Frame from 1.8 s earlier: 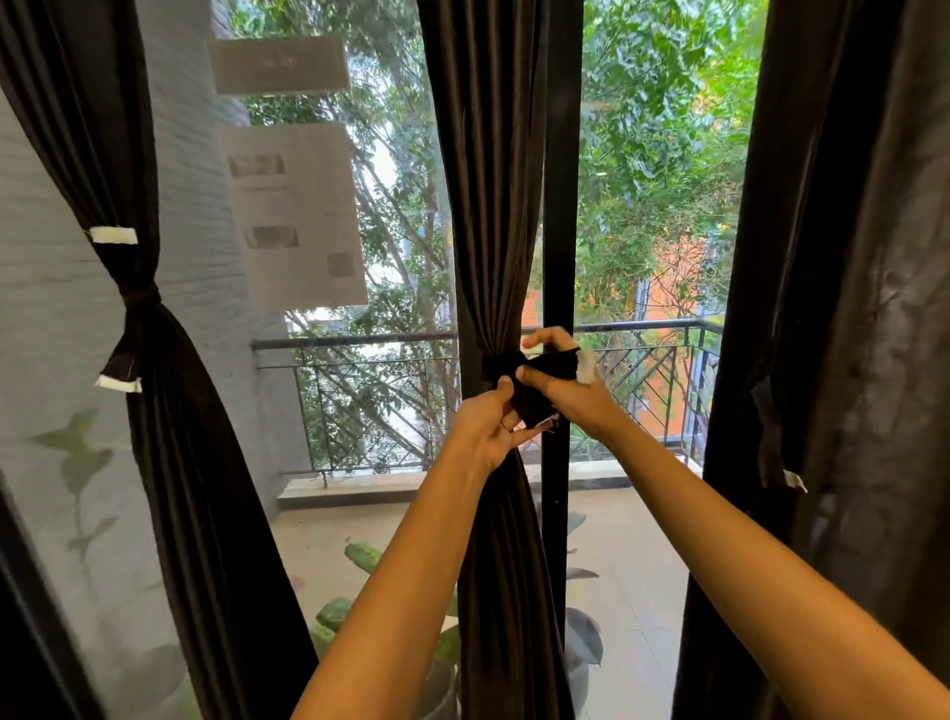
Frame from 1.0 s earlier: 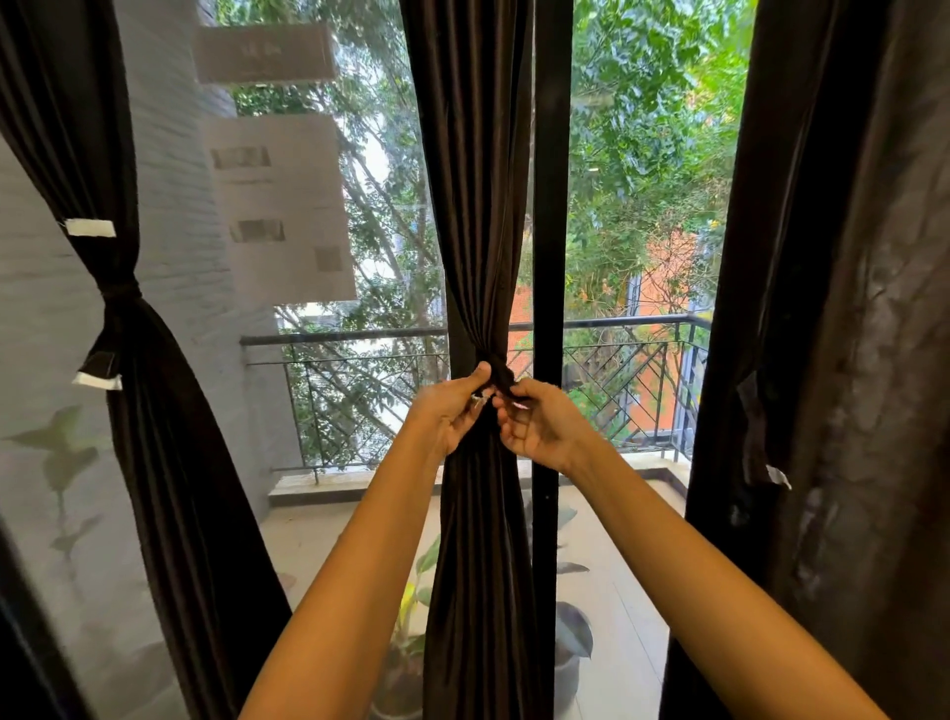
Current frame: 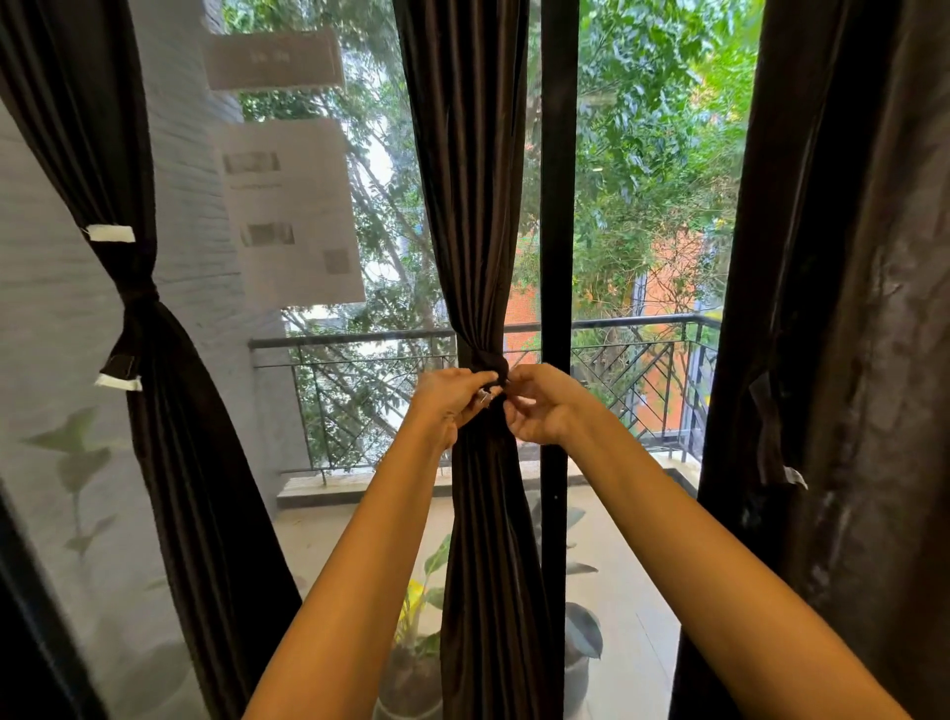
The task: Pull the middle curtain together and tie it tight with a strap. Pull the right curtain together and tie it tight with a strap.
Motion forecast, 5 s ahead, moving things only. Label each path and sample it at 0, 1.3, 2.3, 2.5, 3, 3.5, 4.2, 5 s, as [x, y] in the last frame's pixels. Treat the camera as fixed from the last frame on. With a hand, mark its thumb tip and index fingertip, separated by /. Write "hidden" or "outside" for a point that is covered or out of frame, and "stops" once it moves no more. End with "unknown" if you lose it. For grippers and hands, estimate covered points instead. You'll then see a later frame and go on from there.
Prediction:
dark brown curtain: [478, 297] [477, 308] [505, 306] [491, 289] stops
dark strap with white tips: [487, 368] [483, 381] [514, 365] [498, 355] stops
dark brown curtain: [839, 356] [839, 356] [839, 356] [839, 356] [839, 356] [839, 356] outside [793, 92]
left hand: [495, 376]/[486, 381] [490, 398]/[460, 381] [527, 392]/[500, 376] [581, 369]/[565, 358] [797, 297]/[767, 285] [864, 222]/[802, 202] [879, 63]/[803, 63] [726, 50]/[684, 73]
right hand: [503, 381]/[504, 387] [505, 358]/[506, 361] [581, 300]/[551, 346] [615, 311]/[612, 347] [856, 283]/[895, 273] [937, 239]/outside outside [803, 0]/outside

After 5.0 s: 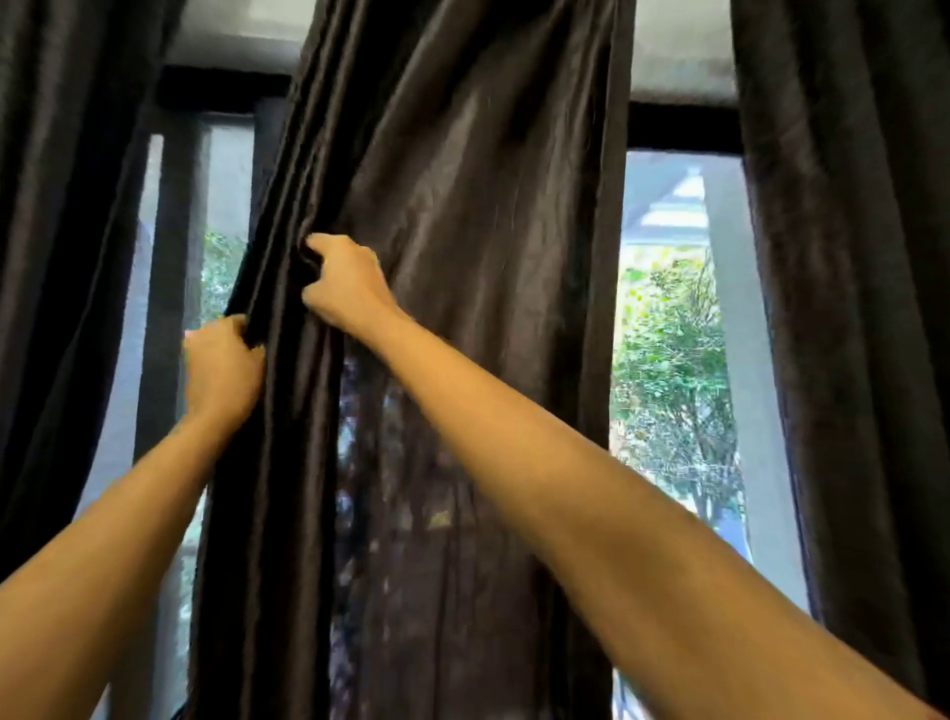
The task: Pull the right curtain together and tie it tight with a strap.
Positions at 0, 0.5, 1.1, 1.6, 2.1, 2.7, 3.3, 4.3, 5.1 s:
dark brown curtain: [430, 356] [516, 365] [378, 397] [478, 467] [486, 578] [499, 617] [487, 626] [473, 630] [489, 641]
left hand: [264, 333]/[255, 347] [343, 350]/[345, 361] [295, 357]/[304, 371] [383, 459]/[369, 467] [378, 628]/[380, 620] [380, 679]/[360, 669] [381, 697]/[395, 697] [383, 706]/[408, 688] [401, 712]/[407, 700]
right hand: [318, 299]/[311, 281] [530, 333]/[540, 322] [323, 325]/[322, 314] [452, 485]/[445, 464] [416, 641]/[416, 612] outside/[411, 699] outside/[407, 711] outside/[407, 706] outside

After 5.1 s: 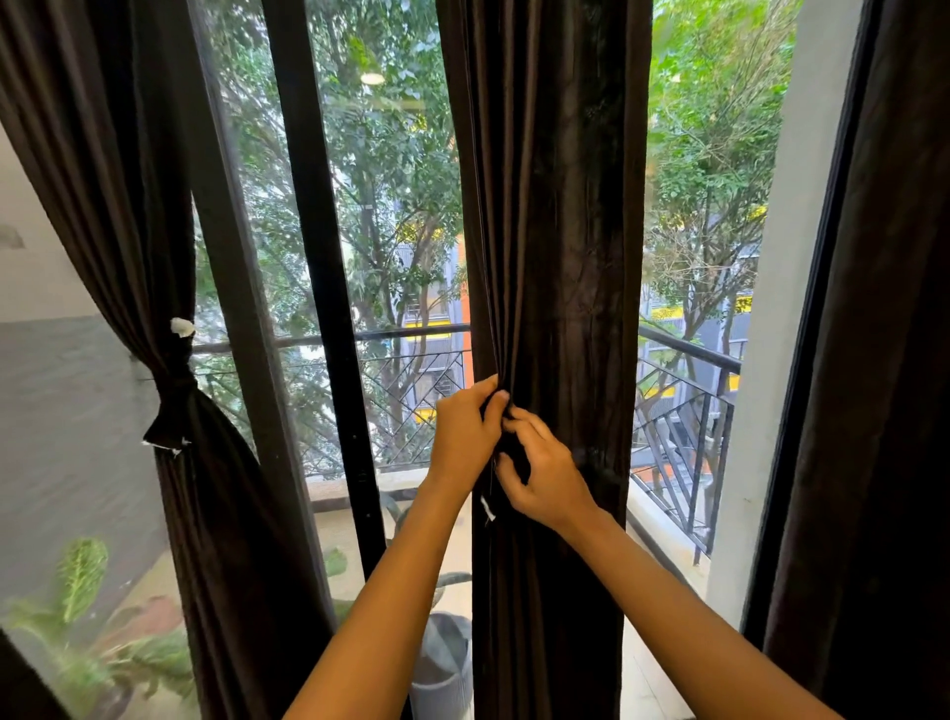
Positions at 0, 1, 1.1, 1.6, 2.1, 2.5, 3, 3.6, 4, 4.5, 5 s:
dark brown curtain: [552, 356] [531, 341] [523, 339] [524, 334] [525, 339] [518, 338] [517, 336] stops
dark strap with white tips: [485, 493] [485, 493] [485, 493] [532, 467] [530, 458] [562, 418] [564, 394] [566, 392] [569, 395] [560, 395] [559, 389]
left hand: [499, 388]/[499, 385] [509, 393]/[516, 377] [514, 392]/[516, 374] [528, 389]/[535, 390] [519, 383]/[535, 387] [507, 391]/[507, 371] [521, 401]/[513, 384] [513, 394]/[512, 382] [512, 394]/[515, 388] [507, 389]/[502, 365] [512, 392]/[512, 388]
right hand: [499, 451]/[499, 421] [559, 407]/[554, 388] [533, 412]/[529, 391] [516, 432]/[514, 400] [521, 413]/[522, 395] [516, 401]/[519, 400] [523, 386]/[530, 385] [527, 391]/[534, 380] [530, 389]/[533, 387] [521, 389]/[526, 385] [524, 384]/[528, 380]

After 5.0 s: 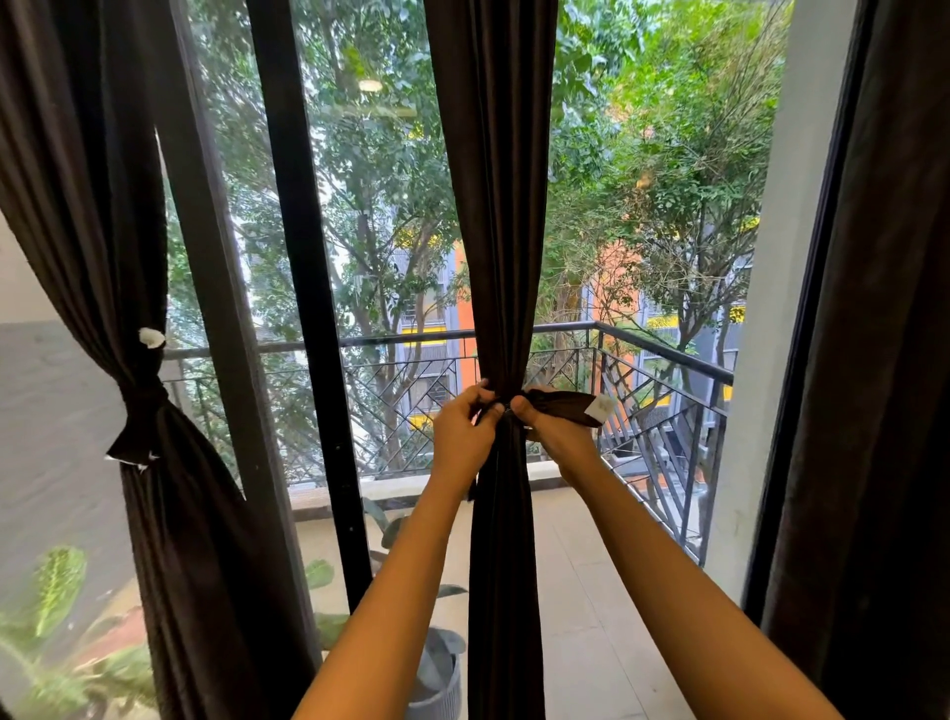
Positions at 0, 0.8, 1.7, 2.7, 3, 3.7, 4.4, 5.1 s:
dark strap with white tips: [546, 404] [544, 394] [549, 384] [523, 383] [541, 399] [534, 393] [495, 411] [498, 415]
left hand: [497, 407]/[498, 402] [493, 402]/[495, 389] [497, 388]/[476, 371] [514, 414]/[525, 444] [513, 420]/[525, 421] [517, 415]/[513, 416] [488, 409]/[489, 413] [491, 417]/[503, 420]
right hand: [510, 399]/[514, 395] [509, 398]/[510, 377] [514, 393]/[515, 385] [514, 392]/[519, 390] [525, 395]/[530, 383] [527, 383]/[532, 384] [492, 446]/[495, 431] [505, 425]/[511, 423]

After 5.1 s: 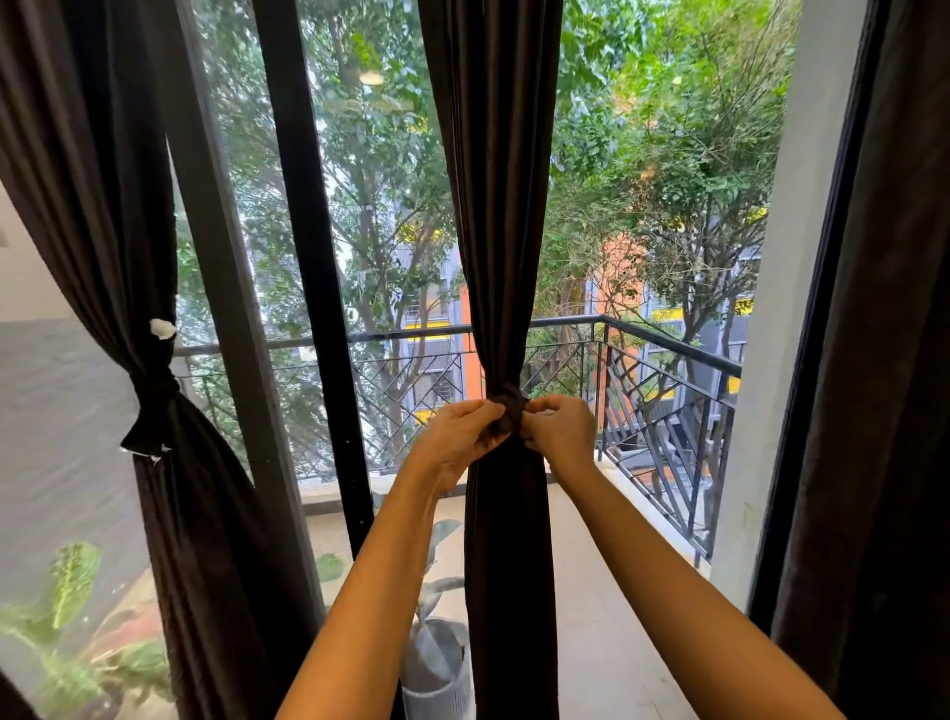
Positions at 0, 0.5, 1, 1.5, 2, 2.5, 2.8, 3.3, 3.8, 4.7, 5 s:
dark brown curtain: [500, 341] [505, 341] [521, 332] [497, 339] [494, 345] [499, 336] [506, 336] [628, 309] stops
dark brown curtain: [883, 371] [883, 371] [883, 371] [883, 371] [883, 371] [883, 371] [883, 371] [883, 371] [883, 371] [883, 371] [875, 234]
left hand: [502, 409]/[513, 413] [506, 410]/[518, 421] [513, 413]/[520, 420] [504, 422]/[504, 425] [503, 428]/[473, 411] [506, 447]/[493, 431] [516, 451]/[501, 441] [544, 429]/[489, 420] [836, 381]/[773, 374] outside outside
right hand: [515, 418]/[521, 416] [496, 389]/[508, 402] [538, 362]/[528, 400] [524, 390]/[532, 414] [509, 396]/[528, 402] [519, 355]/[528, 351] [522, 348]/[532, 344] [595, 351]/[584, 392] [894, 331]/[909, 375] outside outside

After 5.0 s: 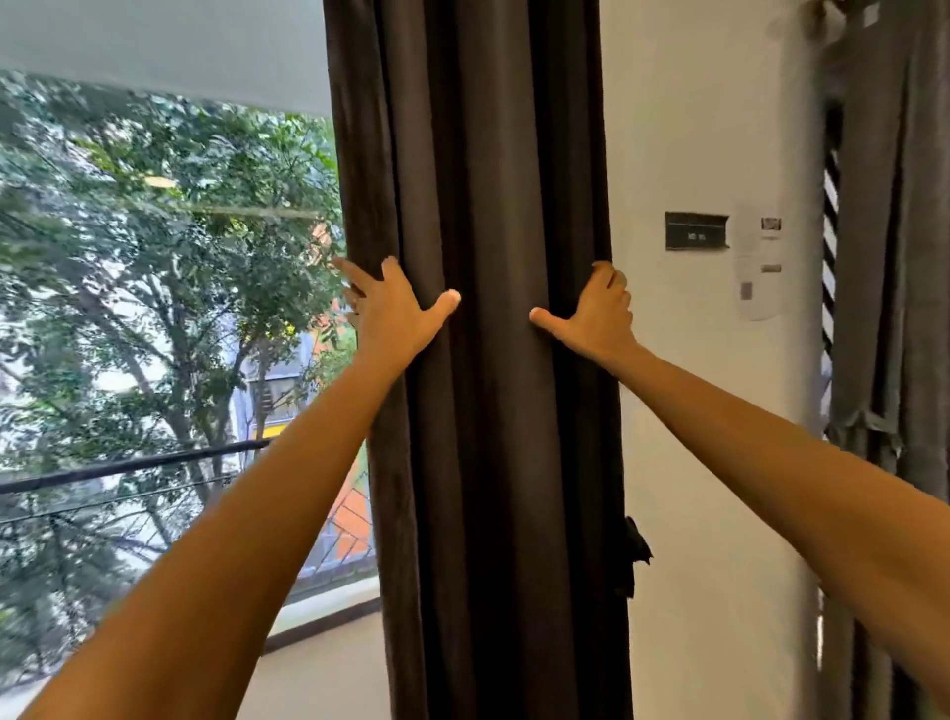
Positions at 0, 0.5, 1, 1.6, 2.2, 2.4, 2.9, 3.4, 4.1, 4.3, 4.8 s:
dark brown curtain: [490, 356] [484, 302] [320, 306] [273, 375] [314, 448] [328, 462] [376, 482] [390, 499] [367, 533] [367, 539] [382, 537]
left hand: [454, 293]/[388, 261] [385, 247]/[371, 221] [255, 226]/[249, 215] [234, 302]/[214, 273] [254, 447]/[245, 399] [268, 491]/[269, 433] [324, 509]/[330, 499] [353, 596]/[353, 599] [323, 666]/[330, 649] [319, 663]/[326, 656] [326, 661]/[329, 658]
right hand: [528, 311]/[597, 266] [499, 211]/[593, 154] [328, 162]/[331, 144] [276, 295]/[299, 216] [335, 454]/[347, 374] [332, 484]/[352, 428] [363, 511]/[378, 487] [388, 605]/[392, 592] [338, 672]/[335, 651] [343, 666]/[339, 642] [372, 656]/[369, 635]

